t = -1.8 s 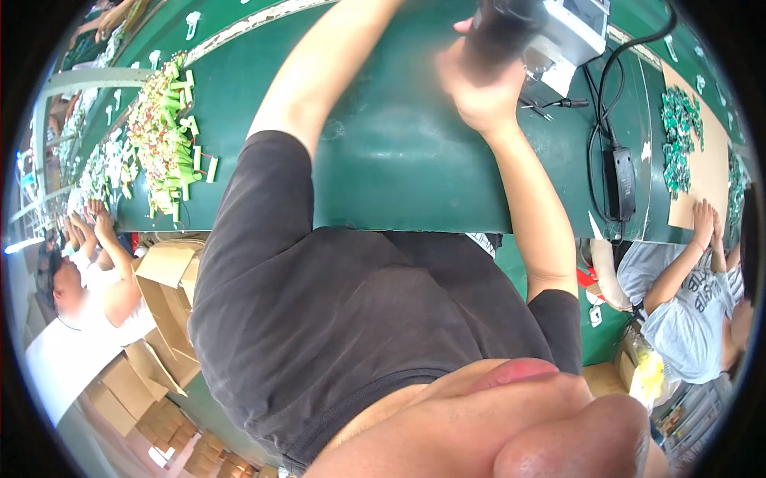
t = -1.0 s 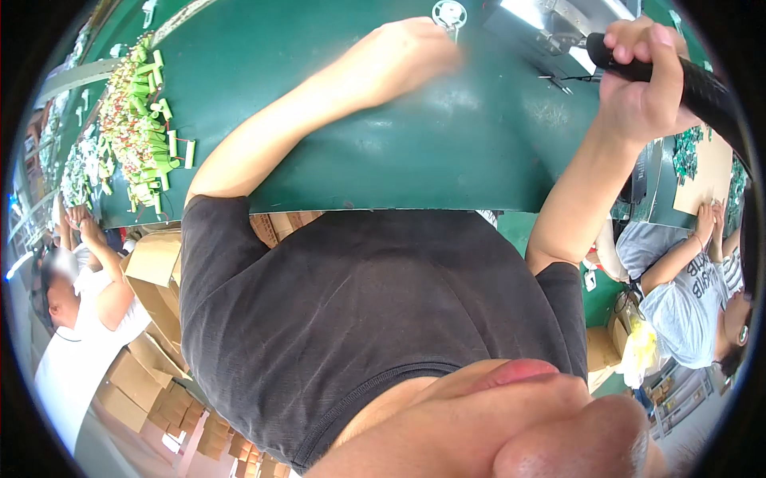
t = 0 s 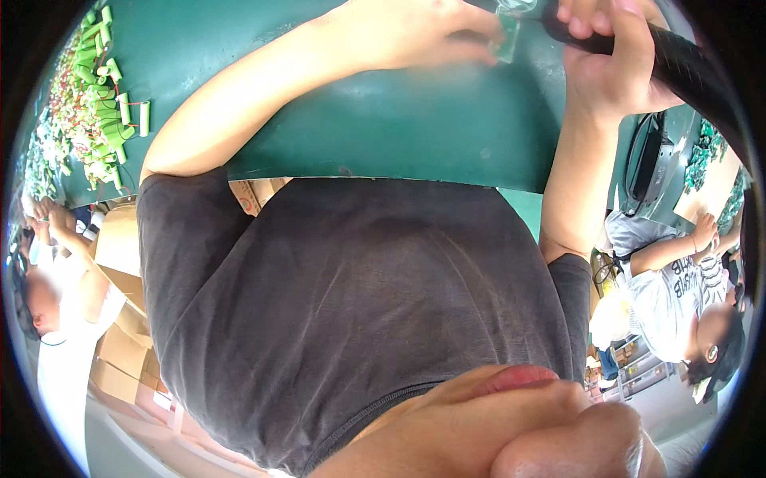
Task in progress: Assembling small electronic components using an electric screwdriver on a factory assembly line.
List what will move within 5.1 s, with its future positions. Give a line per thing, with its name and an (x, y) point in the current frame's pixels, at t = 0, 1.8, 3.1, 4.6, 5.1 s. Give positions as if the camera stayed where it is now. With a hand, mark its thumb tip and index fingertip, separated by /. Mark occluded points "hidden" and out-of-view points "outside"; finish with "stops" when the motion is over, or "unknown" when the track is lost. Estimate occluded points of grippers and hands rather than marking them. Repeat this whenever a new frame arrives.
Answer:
black electric screwdriver: (673, 62) (582, 5) (705, 84) hidden (668, 39)

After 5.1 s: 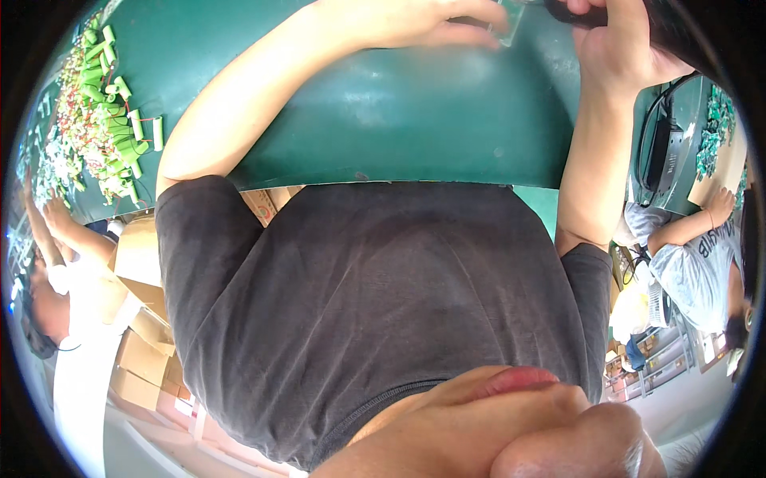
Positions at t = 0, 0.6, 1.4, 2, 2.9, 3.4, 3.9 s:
black electric screwdriver: (668, 26) (661, 20) (652, 31) (663, 15) hidden hidden hidden
white housing with green circuit board: (511, 18) (515, 26) (510, 9) outside hidden hidden hidden
left hand: (491, 41)/(504, 26) (493, 43)/(507, 27) (498, 35)/(511, 11) (497, 27)/(513, 4) unknown

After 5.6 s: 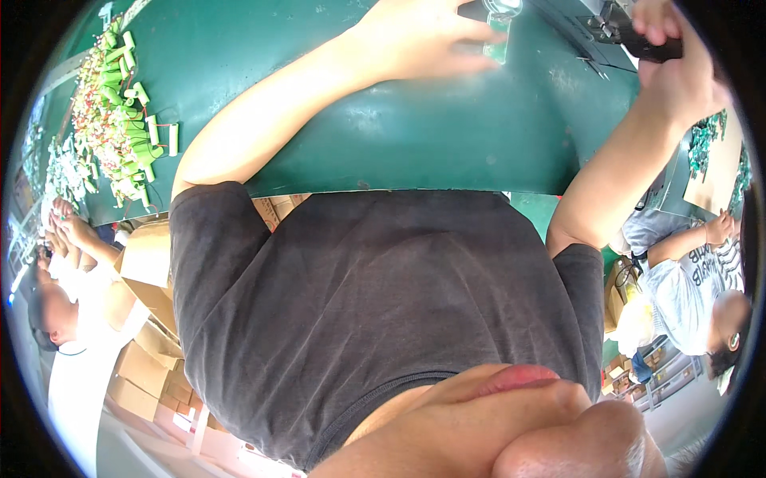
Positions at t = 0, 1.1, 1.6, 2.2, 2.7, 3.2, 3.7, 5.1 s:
black electric screwdriver: hidden (629, 13) (713, 105) (666, 200) (688, 144) (708, 128) hidden (673, 61)
white housing with green circuit board: hidden hidden hidden hidden outside (441, 14) (490, 37) outside
left hand: (487, 64)/(495, 38) (489, 63)/(495, 38) outside unknown

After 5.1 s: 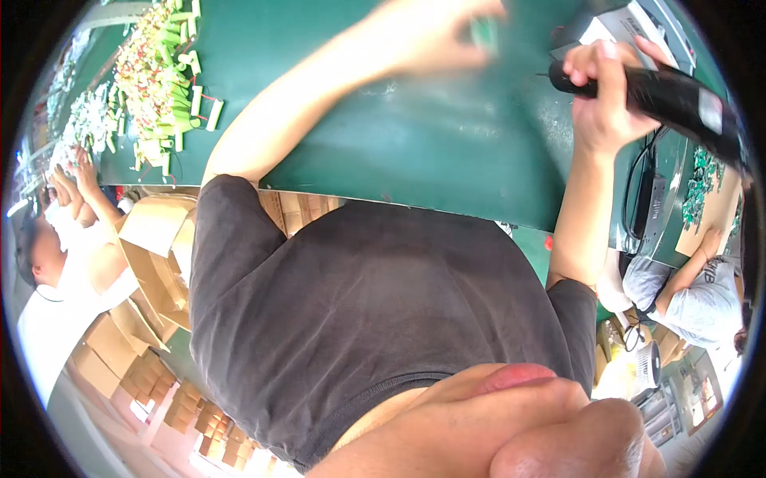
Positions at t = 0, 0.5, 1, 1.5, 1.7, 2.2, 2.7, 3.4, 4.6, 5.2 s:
black electric screwdriver: (661, 96) (631, 64) (700, 97) (637, 74) (624, 67) (620, 50) (606, 15) (702, 79) (626, 68) (618, 60)
white housing with green circuit board: hidden hidden (473, 46) (510, 74) (510, 75) (508, 74) hidden hidden hidden hidden
white housing with green circuit board: hidden hidden hidden hidden hidden hidden hidden (471, 11) (508, 72) (506, 72)
left hand: (477, 39)/(487, 9) outside (480, 53)/(480, 41) (496, 105)/(510, 85) (496, 105)/(504, 89) (499, 107)/(508, 84) outside (473, 38)/(463, 22) (495, 101)/(503, 75) (497, 103)/(505, 77)
right hand: (593, 44)/(631, 31) (555, 36)/(602, 11) unknown

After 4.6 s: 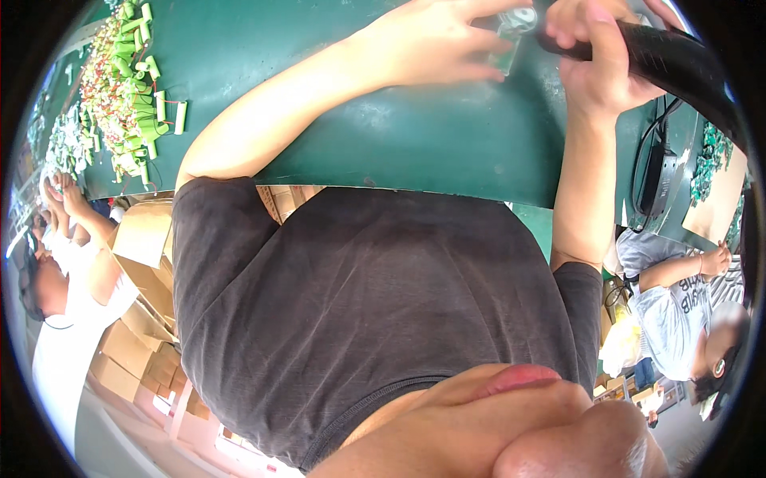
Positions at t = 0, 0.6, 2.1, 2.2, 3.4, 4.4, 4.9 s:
black electric screwdriver: (656, 57) (644, 44) (706, 93) (698, 86) (605, 24) (602, 3) (737, 172)

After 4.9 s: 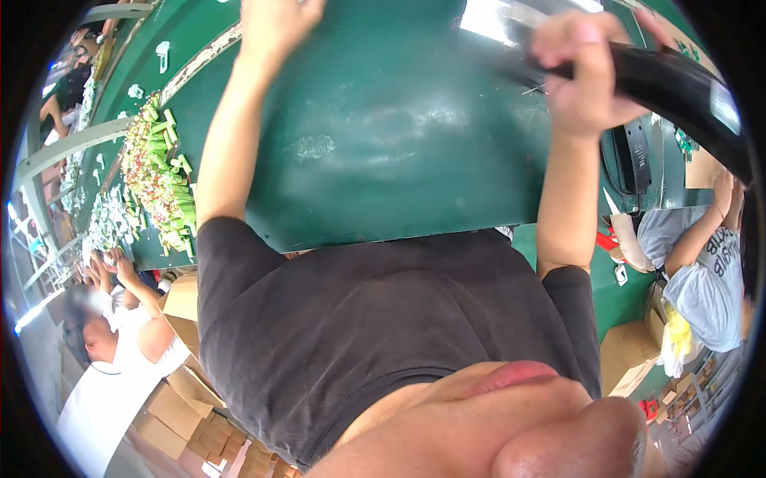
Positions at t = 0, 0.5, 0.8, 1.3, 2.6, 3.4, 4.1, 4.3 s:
black electric screwdriver: (658, 81) (591, 24) (538, 32) (523, 31) (491, 25) (606, 7) (525, 31) (518, 31)
white housing with green circuit board: hidden hidden hidden hidden hidden (430, 66) (438, 83) (440, 83)
left hand: outside (422, 85)/(432, 75) (425, 110)/(436, 83) (439, 130)/(446, 91) outside (429, 111)/(423, 103) (433, 118)/(434, 92) (433, 118)/(434, 92)
right hand: (582, 30)/(648, 17) outside (469, 21)/outside (458, 25)/outside (425, 55)/(444, 14) unknown

